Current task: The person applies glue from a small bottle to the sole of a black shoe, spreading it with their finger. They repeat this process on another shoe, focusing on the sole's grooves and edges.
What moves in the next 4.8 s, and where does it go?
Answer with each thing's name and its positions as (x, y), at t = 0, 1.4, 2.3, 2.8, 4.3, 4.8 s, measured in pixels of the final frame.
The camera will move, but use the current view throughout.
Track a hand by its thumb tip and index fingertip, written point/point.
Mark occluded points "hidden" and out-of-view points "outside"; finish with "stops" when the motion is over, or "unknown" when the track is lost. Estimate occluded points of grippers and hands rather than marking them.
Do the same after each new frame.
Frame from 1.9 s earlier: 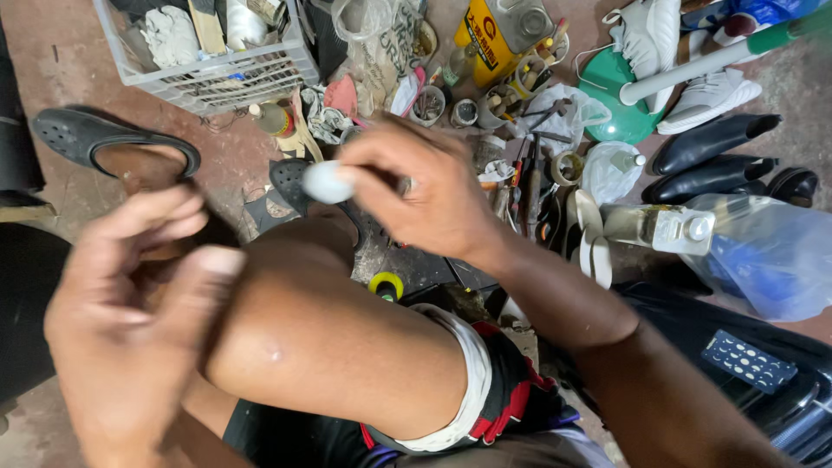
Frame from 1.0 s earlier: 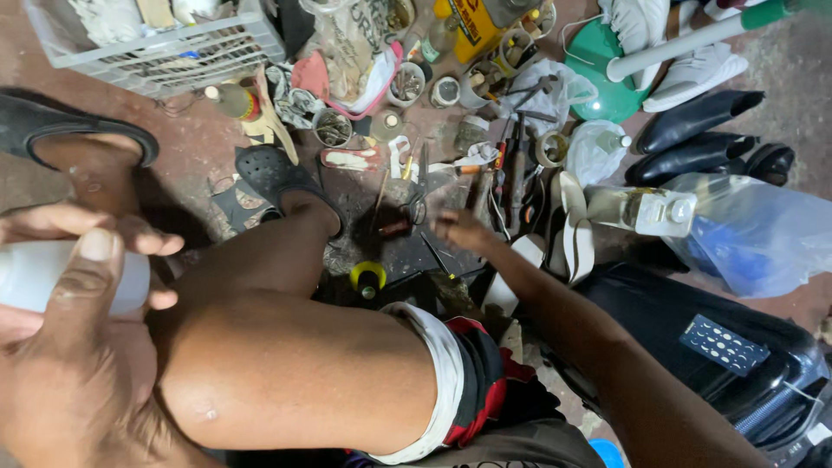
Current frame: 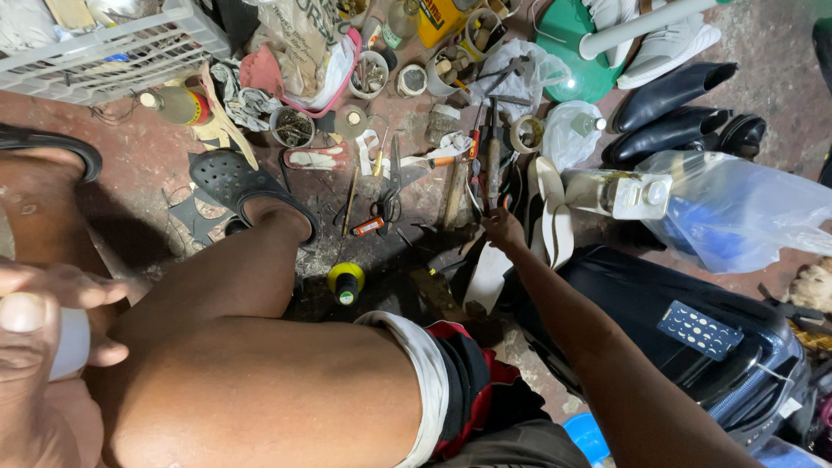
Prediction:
small white glue bottle: (62, 342) (7, 343) (103, 292) (79, 360) (158, 364) (161, 366)
green-handled pliers: hidden hidden (461, 210) (394, 267) (315, 305) (316, 302)
left hand: (34, 327)/(63, 315) (101, 289)/(80, 274) (184, 272)/(169, 251) (139, 361)/(118, 339) (198, 380)/(178, 333) (200, 383)/(184, 334)
right hand: (466, 204)/(475, 199) (472, 164)/(500, 157) (488, 203)/(459, 205) (364, 292)/(383, 244) (307, 355)/(316, 298) (304, 347)/(321, 296)

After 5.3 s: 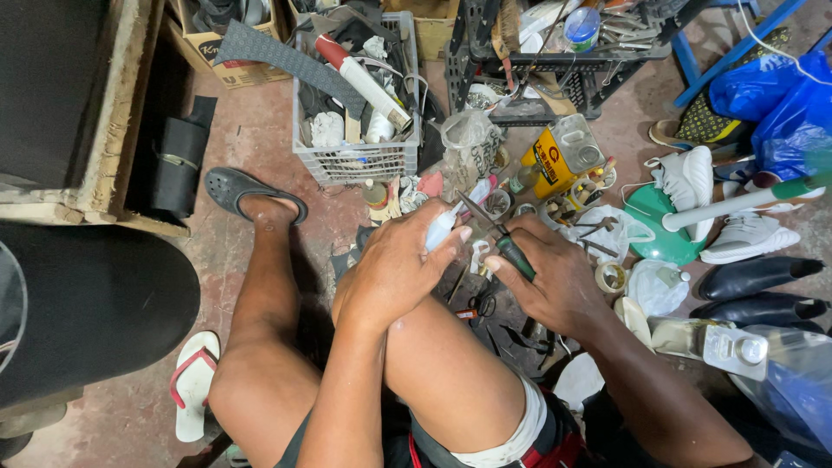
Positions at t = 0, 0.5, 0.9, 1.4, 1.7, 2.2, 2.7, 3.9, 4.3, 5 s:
small white glue bottle: (441, 229) (440, 229) (438, 228) (428, 258) (417, 253) (293, 277) (334, 277) (347, 172) (376, 156) (396, 138)
green-handled pliers: (503, 239) (508, 238) (511, 237) (526, 225) (519, 238) hidden hidden hidden hidden hidden
black shoe with grooved sole: hidden hidden hidden hidden hidden hidden (360, 326) (363, 320) (371, 306) (358, 262)
left hand: (461, 237)/(451, 220) (461, 237)/(445, 214) (456, 236)/(458, 228) (434, 233)/(454, 244) (421, 224)/(440, 231) (263, 266)/(292, 251) (324, 278)/(329, 254) (362, 286)/(352, 299) (396, 316)/(391, 315) (334, 247)/(341, 240)
right hand: (491, 262)/(502, 243) (494, 257)/(509, 248) (498, 255)/(511, 248) (515, 242)/(501, 247) (496, 238)/(492, 244) (507, 304)/(517, 313) (480, 224)/(474, 205) (370, 151)/(345, 163) (396, 143)/(377, 156) (409, 139)/(387, 127)

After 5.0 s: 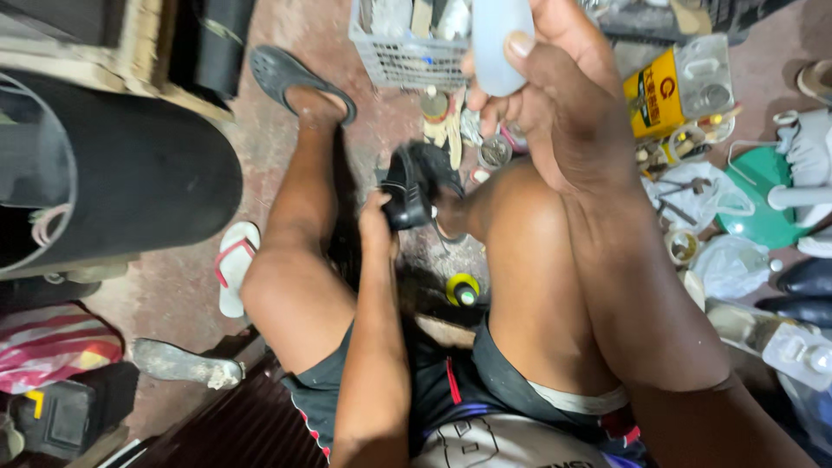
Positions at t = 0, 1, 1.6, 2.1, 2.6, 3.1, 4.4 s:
small white glue bottle: (501, 42) (383, 112) (483, 99) (525, 84) (590, 193) (589, 253) (558, 246)
black shoe with grooved sole: (408, 189) (419, 288) (493, 284) (503, 277) (488, 271) stops
left hand: (385, 167)/(393, 159) (396, 305)/(388, 275) (498, 300)/(412, 226) (530, 293)/(478, 205) (538, 318)/(463, 191) stops
right hand: (521, 45)/(490, 21) (377, 143)/(372, 86) (471, 127)/(467, 81) (525, 112)/(513, 68) (604, 207)/(587, 160) (588, 266)/(586, 227) (554, 262)/(565, 210)

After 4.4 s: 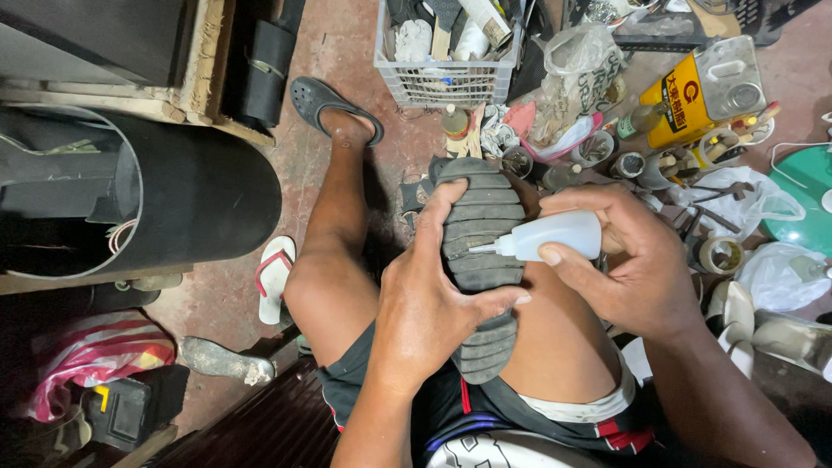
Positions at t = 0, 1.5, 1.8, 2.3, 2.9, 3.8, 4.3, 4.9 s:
small white glue bottle: (553, 238) (552, 239) (554, 239) (553, 238) (552, 240) (554, 239) (557, 240) (591, 237)
right hand: (550, 254)/(558, 203) (548, 258)/(560, 205) (549, 257)/(560, 206) (548, 255)/(559, 202) (545, 259)/(558, 204) (542, 260)/(558, 205) (548, 258)/(563, 207) (580, 251)/(606, 202)

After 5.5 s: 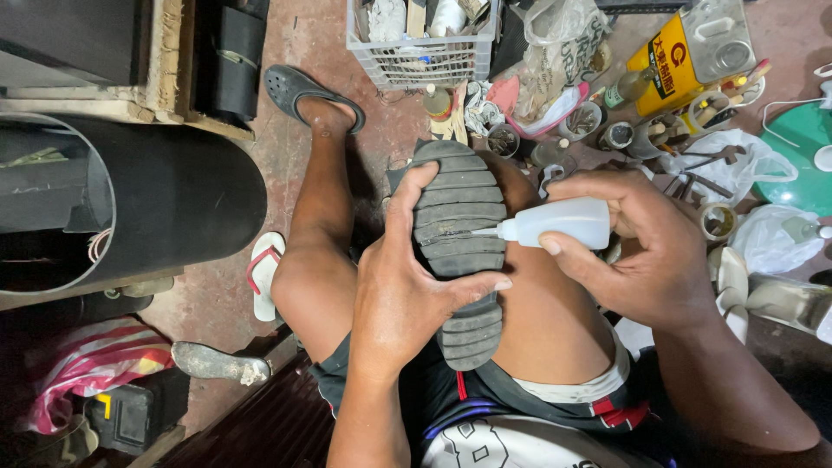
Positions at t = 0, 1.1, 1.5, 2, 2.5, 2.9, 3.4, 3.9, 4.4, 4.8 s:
small white glue bottle: (559, 225) (518, 150) (517, 155) (522, 154) (529, 159) (528, 162) (532, 162) (534, 166) (527, 167) (525, 167)
black shoe with grooved sole: (462, 251) (469, 257) (471, 258) (477, 256) (479, 257) (478, 256) (482, 255) (482, 257) (477, 257) (474, 256)
left hand: (512, 283)/(427, 165) (478, 273)/(430, 173) (480, 264)/(423, 176) (481, 265)/(434, 176) (480, 272)/(434, 186) (477, 266)/(435, 187) (481, 259)/(440, 187) (486, 269)/(444, 186) (482, 262)/(439, 187) (489, 272)/(441, 181)
right hand: (551, 244)/(565, 192) (479, 204)/(486, 116) (466, 221)/(489, 109) (473, 217)/(497, 116) (477, 233)/(506, 121) (482, 245)/(502, 117) (483, 243)/(508, 115) (484, 245)/(509, 118) (480, 246)/(507, 120) (478, 246)/(501, 119)

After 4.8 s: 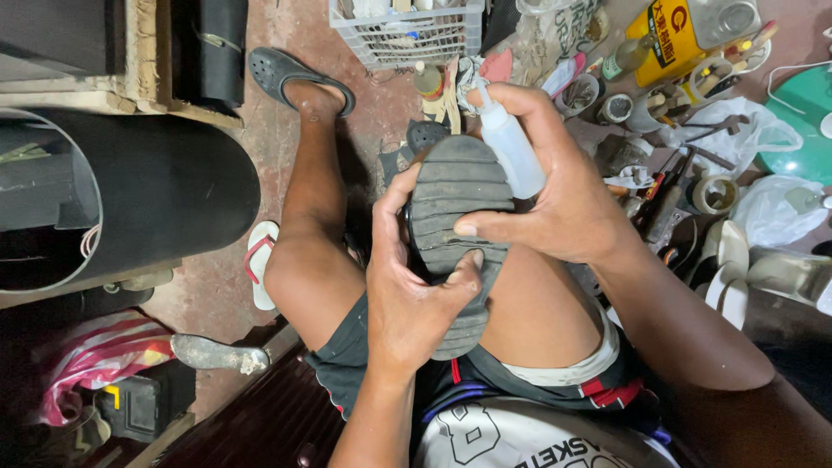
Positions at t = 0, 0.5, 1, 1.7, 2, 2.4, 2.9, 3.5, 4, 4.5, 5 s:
left hand: (475, 258)/(422, 166) (473, 258)/(424, 166) (472, 255)/(421, 170) (476, 259)/(423, 168) (476, 256)/(426, 169) (470, 259)/(427, 168) (446, 267)/(421, 173) (444, 253)/(422, 175) (452, 247)/(424, 177) (443, 256)/(412, 183) (439, 281)/(412, 194)
right hand: (463, 233)/(483, 97) (461, 235)/(484, 101) (458, 235)/(481, 100) (460, 235)/(480, 101) (458, 236)/(485, 109) (463, 236)/(477, 108) (466, 234)/(477, 107) (468, 234)/(482, 104) (474, 205)/(476, 111) (476, 194)/(469, 123) (471, 192)/(469, 124)

